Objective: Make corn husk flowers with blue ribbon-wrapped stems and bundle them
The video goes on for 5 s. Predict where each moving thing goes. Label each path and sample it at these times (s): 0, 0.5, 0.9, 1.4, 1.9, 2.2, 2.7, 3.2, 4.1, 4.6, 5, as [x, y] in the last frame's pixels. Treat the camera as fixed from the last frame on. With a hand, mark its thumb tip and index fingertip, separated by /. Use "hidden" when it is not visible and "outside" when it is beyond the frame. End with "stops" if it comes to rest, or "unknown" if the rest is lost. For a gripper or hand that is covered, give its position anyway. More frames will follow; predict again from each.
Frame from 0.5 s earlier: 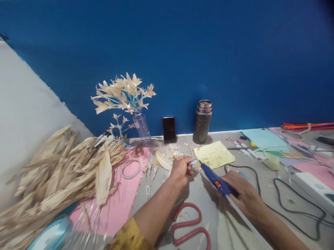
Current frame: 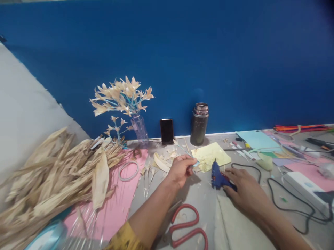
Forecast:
corn husk flower with blue stem: [196, 165] [209, 171] [214, 170] [217, 169] [214, 166] [217, 166] [219, 171] [225, 166] [225, 170] stops
left hand: [199, 161]/[192, 162] [217, 187]/[209, 186] [216, 190]/[212, 187] [215, 194]/[210, 191] [216, 187]/[208, 184] [215, 188]/[210, 185] [213, 178]/[213, 181] [214, 186]/[217, 191] [209, 181]/[223, 193] [216, 190]/[209, 194] [206, 193]/[210, 198]
right hand: [226, 181]/[221, 173] [209, 171]/[207, 175] [215, 168]/[219, 176] [214, 171]/[221, 178] [219, 166]/[212, 169] [214, 170]/[218, 178] [217, 162]/[225, 175] [217, 164]/[225, 177] [218, 170]/[226, 181] [214, 172]/[225, 183] [214, 168]/[226, 183]

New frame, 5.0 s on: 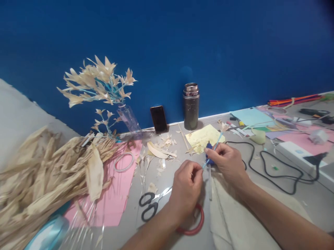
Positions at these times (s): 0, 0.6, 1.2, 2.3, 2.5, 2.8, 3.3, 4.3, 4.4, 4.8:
corn husk flower with blue stem: [214, 147] [213, 149] [199, 139] [159, 140] [154, 140] [169, 143] [168, 146] [167, 144] stops
left hand: [199, 172]/[202, 176] [201, 168]/[196, 169] [171, 162]/[173, 165] unknown
right hand: [205, 147]/[217, 160] [205, 153]/[204, 158] [198, 155]/[201, 160] [168, 169]/[171, 174] [167, 161]/[167, 163] [166, 158]/[169, 160] [166, 160]/[166, 162] [160, 160]/[169, 165] [159, 162]/[166, 164] [160, 160]/[168, 163]

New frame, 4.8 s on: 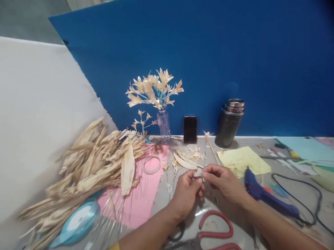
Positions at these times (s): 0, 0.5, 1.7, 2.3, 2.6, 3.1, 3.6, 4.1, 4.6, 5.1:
corn husk flower with blue stem: [204, 155] [198, 151] [206, 153] [209, 155] [205, 152] [197, 150] [203, 152] [209, 158] stops
left hand: [206, 178]/[203, 181] [202, 176]/[201, 179] [195, 172]/[194, 177] [196, 175]/[196, 180] [203, 175]/[199, 180] [195, 170]/[193, 175] [197, 172]/[196, 177] [201, 177]/[199, 181] [202, 179]/[200, 182] [206, 181]/[202, 183]
right hand: [201, 173]/[205, 178] [203, 169]/[201, 166] [203, 168]/[204, 175] [200, 172]/[206, 183] [203, 171]/[203, 175] [203, 176]/[202, 178] [202, 171]/[201, 176] [204, 175]/[203, 176] [202, 177]/[203, 177] [202, 175]/[208, 183]

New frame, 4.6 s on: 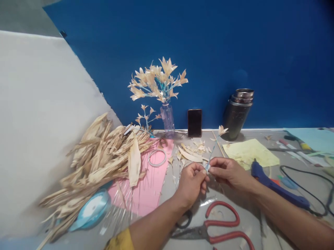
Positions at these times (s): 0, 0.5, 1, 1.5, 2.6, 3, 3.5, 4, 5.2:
corn husk flower with blue stem: [213, 148] [214, 149] [216, 148] [215, 149] [204, 153] [187, 147] [184, 147] [193, 143] [218, 172]
left hand: [208, 171]/[205, 174] [212, 172]/[207, 175] [203, 164]/[205, 173] [198, 165]/[196, 170] [209, 170]/[206, 170] [197, 160]/[191, 161] [195, 157]/[189, 159] [199, 159]/[199, 162] unknown
right hand: [207, 169]/[209, 169] [207, 167]/[214, 174] [208, 166]/[214, 174] [208, 167]/[215, 174] [205, 176]/[211, 183] [208, 193]/[208, 195] [201, 189]/[207, 193] [204, 170]/[209, 177] [221, 170]/[213, 173]

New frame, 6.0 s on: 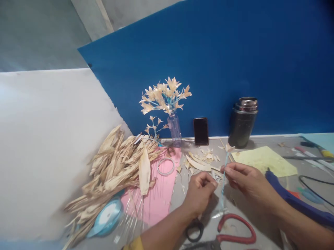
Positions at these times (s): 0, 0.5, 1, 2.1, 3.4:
corn husk flower with blue stem: [225, 172] [222, 174] [166, 163] [166, 162] [162, 176]
left hand: [218, 184]/[216, 189] [226, 189]/[222, 194] [167, 175]/[165, 180] [173, 177]/[173, 183] [159, 209]/[161, 215]
right hand: [223, 167]/[224, 177] [220, 172]/[219, 174] [217, 178]/[216, 180] [216, 178]/[216, 182] [213, 183]/[214, 188]

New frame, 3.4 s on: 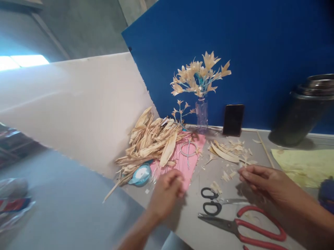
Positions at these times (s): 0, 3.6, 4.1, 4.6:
spool of light blue ribbon: [141, 174] [97, 146] [151, 178] [152, 169]
left hand: [182, 177]/[183, 182] [108, 145]/[87, 137] [154, 181]/[150, 165] [220, 204]/[209, 168]

